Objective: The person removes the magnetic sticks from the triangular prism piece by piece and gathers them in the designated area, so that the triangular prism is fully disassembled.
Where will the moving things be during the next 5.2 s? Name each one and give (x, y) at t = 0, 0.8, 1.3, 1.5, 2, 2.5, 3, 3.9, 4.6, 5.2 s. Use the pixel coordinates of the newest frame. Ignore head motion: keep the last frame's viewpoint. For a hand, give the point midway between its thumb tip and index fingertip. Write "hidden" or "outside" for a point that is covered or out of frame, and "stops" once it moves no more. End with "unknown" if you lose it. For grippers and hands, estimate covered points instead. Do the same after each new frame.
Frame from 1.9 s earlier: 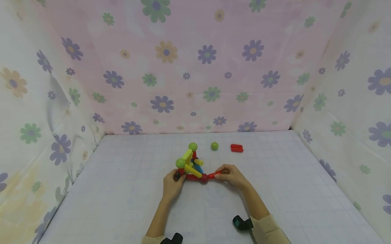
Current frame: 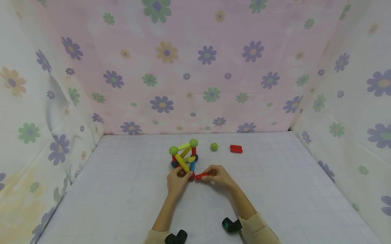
short red magnetic stick: (202, 176) (233, 158) (237, 155) stops
long yellow magnetic stick: (192, 159) (192, 159) (192, 159) (192, 159) (192, 159) (194, 161) (195, 162) (210, 162) (203, 170) (202, 170)
green magnetic ball: (194, 143) (193, 143) (193, 143) (194, 143) (194, 143) (195, 145) (196, 145) (199, 146) (189, 156) (188, 157)
green magnetic ball: (173, 150) (173, 150) (173, 151) (173, 150) (174, 150) (175, 154) (176, 154) (178, 145) (180, 141) (179, 141)
short red magnetic stick: (194, 151) (194, 151) (194, 152) (194, 151) (194, 151) (195, 153) (196, 153) (199, 154) (189, 164) (188, 166)
right hand: (206, 177) (238, 159) (244, 155) (245, 154) (245, 155) (218, 159) (198, 164) (212, 163) (207, 171) (207, 171)

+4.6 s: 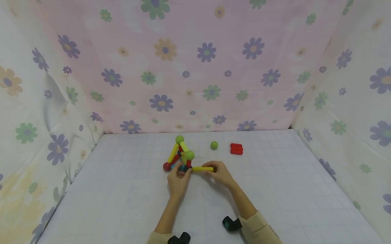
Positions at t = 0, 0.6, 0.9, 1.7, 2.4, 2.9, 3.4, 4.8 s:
magnetic stick-and-ball prism: (180, 157) (179, 158) (179, 158) (179, 158) (179, 158) (179, 158) (179, 158) (187, 163)
long yellow magnetic stick: (203, 169) (202, 169) (203, 169) (221, 161) (255, 149) stops
green magnetic ball: (189, 155) (188, 156) (188, 156) (188, 156) (188, 156) (189, 156) (189, 157) (199, 161)
short lime magnetic stick: (184, 146) (184, 148) (183, 148) (183, 148) (183, 148) (183, 148) (184, 148) (192, 153)
green magnetic ball: (180, 140) (179, 140) (179, 140) (179, 140) (179, 141) (179, 140) (179, 141) (187, 145)
short red magnetic stick: (189, 163) (188, 164) (188, 165) (188, 165) (188, 164) (188, 165) (187, 165) (198, 170)
left hand: (190, 167) (191, 168) (191, 168) (191, 169) (191, 169) (191, 170) (191, 170) (199, 175)
right hand: (207, 170) (207, 170) (207, 169) (227, 161) (262, 149) (267, 147) (267, 147) (210, 157)

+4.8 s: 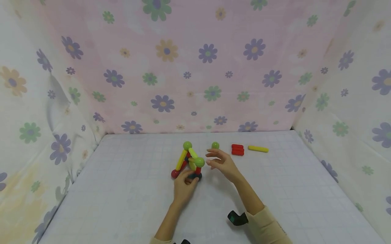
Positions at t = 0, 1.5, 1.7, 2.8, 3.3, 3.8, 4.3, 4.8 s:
green magnetic ball: (200, 162) (202, 164) (202, 165) (204, 165) (206, 166) (208, 162) (217, 156) (215, 157)
left hand: (200, 176) (205, 164) stops
right hand: (211, 157) (204, 166) (204, 166) (205, 165) (205, 165) (210, 160) (219, 156) (218, 157)

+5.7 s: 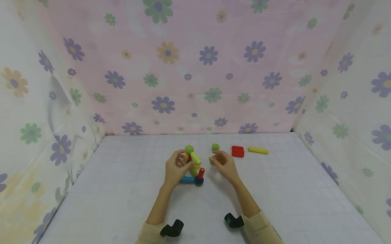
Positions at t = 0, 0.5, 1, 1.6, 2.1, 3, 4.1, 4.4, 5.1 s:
magnetic stick-and-ball prism: (190, 169) (190, 169) (191, 174) (194, 179) stops
short lime magnetic stick: (195, 158) (196, 158) (199, 158) (202, 157) (223, 154) (237, 157) stops
green magnetic ball: (189, 150) (190, 150) (188, 154) (188, 159) stops
short red magnetic stick: (201, 174) (200, 175) (204, 175) (208, 176) (209, 176) (210, 176) (210, 176) (210, 176) (210, 180)
left hand: (194, 157) (190, 149) (191, 154) (193, 160) (192, 161) (193, 161) (193, 161) (194, 161) (194, 166)
right hand: (215, 156) (199, 161) (204, 159) (206, 158) (228, 156) (245, 158) (229, 156) (210, 155) (189, 162)

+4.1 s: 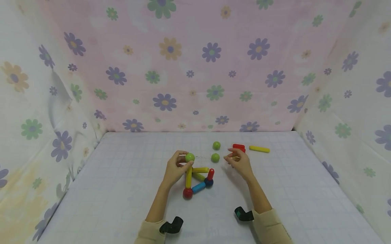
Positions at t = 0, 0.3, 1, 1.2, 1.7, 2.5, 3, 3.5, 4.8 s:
green magnetic ball: (190, 158) (190, 158) (191, 159) (191, 159) (193, 159) (196, 159) (196, 159) (201, 154) (199, 153)
short red magnetic stick: (211, 174) (211, 174) (211, 178) (211, 178) (210, 182) (200, 188) stops
left hand: (194, 158) (195, 159) (196, 164) (196, 164) (197, 166) (200, 163) (200, 163) (200, 163) (184, 179)
right hand: (230, 154) (212, 153) (190, 160) (191, 160) (194, 160) (198, 159) (198, 159) (204, 154) (201, 152)

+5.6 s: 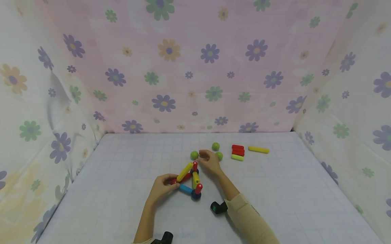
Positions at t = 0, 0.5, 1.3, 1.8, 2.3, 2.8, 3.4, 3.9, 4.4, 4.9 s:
magnetic stick-and-ball prism: (189, 181) (189, 181) (189, 179) (188, 178) (188, 178) (188, 177) (184, 171) stops
short red magnetic stick: (199, 189) (198, 188) (200, 185) (202, 182) (204, 180) (206, 179) (204, 178) (205, 179) (205, 180) (209, 173)
left hand: (182, 181) (182, 181) (182, 180) (183, 182) (185, 184) (183, 183) (197, 182) stops
right hand: (202, 156) (206, 157) (199, 184) (201, 180) (206, 179) (208, 179) (207, 179) (208, 179) (209, 180) (214, 175)

